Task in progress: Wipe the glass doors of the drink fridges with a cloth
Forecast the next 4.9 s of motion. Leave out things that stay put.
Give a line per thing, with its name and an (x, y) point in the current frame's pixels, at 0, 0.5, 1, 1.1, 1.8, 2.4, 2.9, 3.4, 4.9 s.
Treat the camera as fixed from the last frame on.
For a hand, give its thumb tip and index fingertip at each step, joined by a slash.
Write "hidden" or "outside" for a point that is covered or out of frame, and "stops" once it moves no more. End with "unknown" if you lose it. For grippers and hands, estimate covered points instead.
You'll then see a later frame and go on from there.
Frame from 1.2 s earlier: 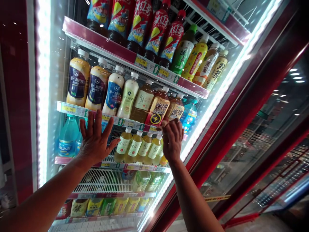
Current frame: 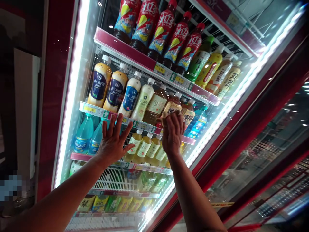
brown cloth: (169, 117) (150, 122) (141, 120) (144, 110) (115, 112) (102, 98) (86, 100) (79, 96) (93, 122)
left hand: (133, 144)/(132, 123) (128, 142)/(132, 124) (116, 140)/(116, 120) (108, 132)/(104, 113) (96, 132)/(94, 113) (87, 134)/(90, 116) (86, 136)/(89, 116) (82, 143)/(84, 123) (85, 150)/(83, 129)
right hand: (165, 127)/(169, 116) (148, 130)/(144, 118) (139, 129)/(135, 116) (140, 123)/(138, 108) (115, 121)/(107, 108) (102, 111)/(97, 97) (88, 112)/(74, 98) (77, 108)/(63, 96) (90, 132)/(83, 121)

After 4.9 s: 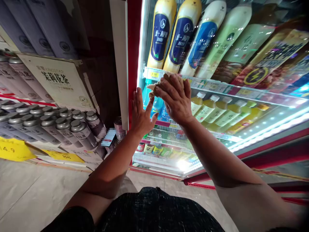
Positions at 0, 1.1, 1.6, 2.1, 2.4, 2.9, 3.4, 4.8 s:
brown cloth: (163, 86) (181, 93) (198, 88) (227, 84) (223, 92) (276, 83) (290, 91) (298, 126)
left hand: (156, 113)/(155, 94) (161, 113)/(154, 93) (160, 113)/(151, 94) (162, 114)/(151, 93) (162, 113)/(149, 94) (163, 114)/(149, 93) (174, 111)/(149, 93) (174, 116)/(149, 95)
right hand: (162, 97)/(154, 87) (183, 104)/(174, 92) (196, 101)/(194, 87) (220, 100)/(218, 86) (221, 105)/(219, 93) (255, 102)/(271, 85) (267, 108)/(294, 92) (278, 131)/outside

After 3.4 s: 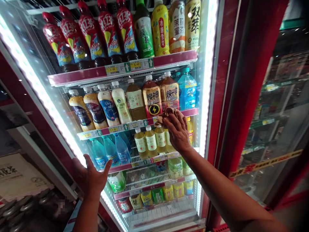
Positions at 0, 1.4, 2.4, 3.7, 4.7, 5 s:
brown cloth: (167, 117) (200, 130) (192, 121) (163, 124) (134, 143) (131, 137)
left hand: (111, 159)/(84, 153) (117, 161)/(84, 156) (116, 160)/(85, 156) (109, 168)/(93, 156) (105, 170)/(92, 159) (103, 171)/(91, 160)
right hand: (169, 128)/(163, 119) (199, 137)/(201, 129) (191, 133)/(190, 125) (162, 135)/(157, 128) (139, 148)/(129, 144) (134, 147)/(123, 141)

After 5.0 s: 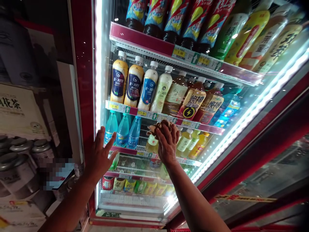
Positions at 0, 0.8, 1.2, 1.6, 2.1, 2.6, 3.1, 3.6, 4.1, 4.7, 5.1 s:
brown cloth: (162, 128) (146, 119) (140, 112) (124, 114) (108, 113) (100, 123) (100, 126) (102, 133) (112, 130) (130, 143) (142, 142)
left hand: (116, 147)/(116, 133) (109, 145)/(105, 129) (109, 146)/(104, 130) (107, 147)/(105, 130) (105, 148)/(90, 129) (105, 152)/(88, 133) (103, 154)/(87, 136) (100, 156)/(89, 137) (100, 155)/(92, 137) (103, 153)/(103, 138) (103, 154)/(104, 139)
right hand: (159, 138)/(156, 129) (146, 131)/(141, 121) (140, 125)/(134, 113) (124, 127)/(116, 117) (111, 125)/(100, 114) (100, 133)/(90, 125) (101, 135)/(91, 127) (104, 142)/(95, 135) (112, 142)/(104, 134) (131, 152)/(124, 145) (144, 151)/(136, 143)

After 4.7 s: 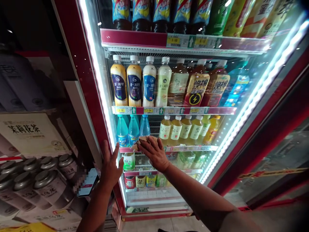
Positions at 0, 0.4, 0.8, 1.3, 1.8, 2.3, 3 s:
brown cloth: (144, 142) (155, 139) (167, 135) (178, 140) (190, 140) (203, 134) (216, 138)
left hand: (121, 157)/(118, 143) (121, 157)/(118, 143) (121, 158)/(119, 142) (125, 157)/(117, 142) (131, 155)/(116, 142) (131, 155)/(115, 143) (134, 153)/(116, 143)
right hand: (146, 150)/(138, 145) (158, 147)/(149, 141) (170, 143)/(163, 137) (179, 147)/(174, 140) (190, 146)/(189, 139) (199, 142)/(202, 134) (210, 144)/(213, 138)

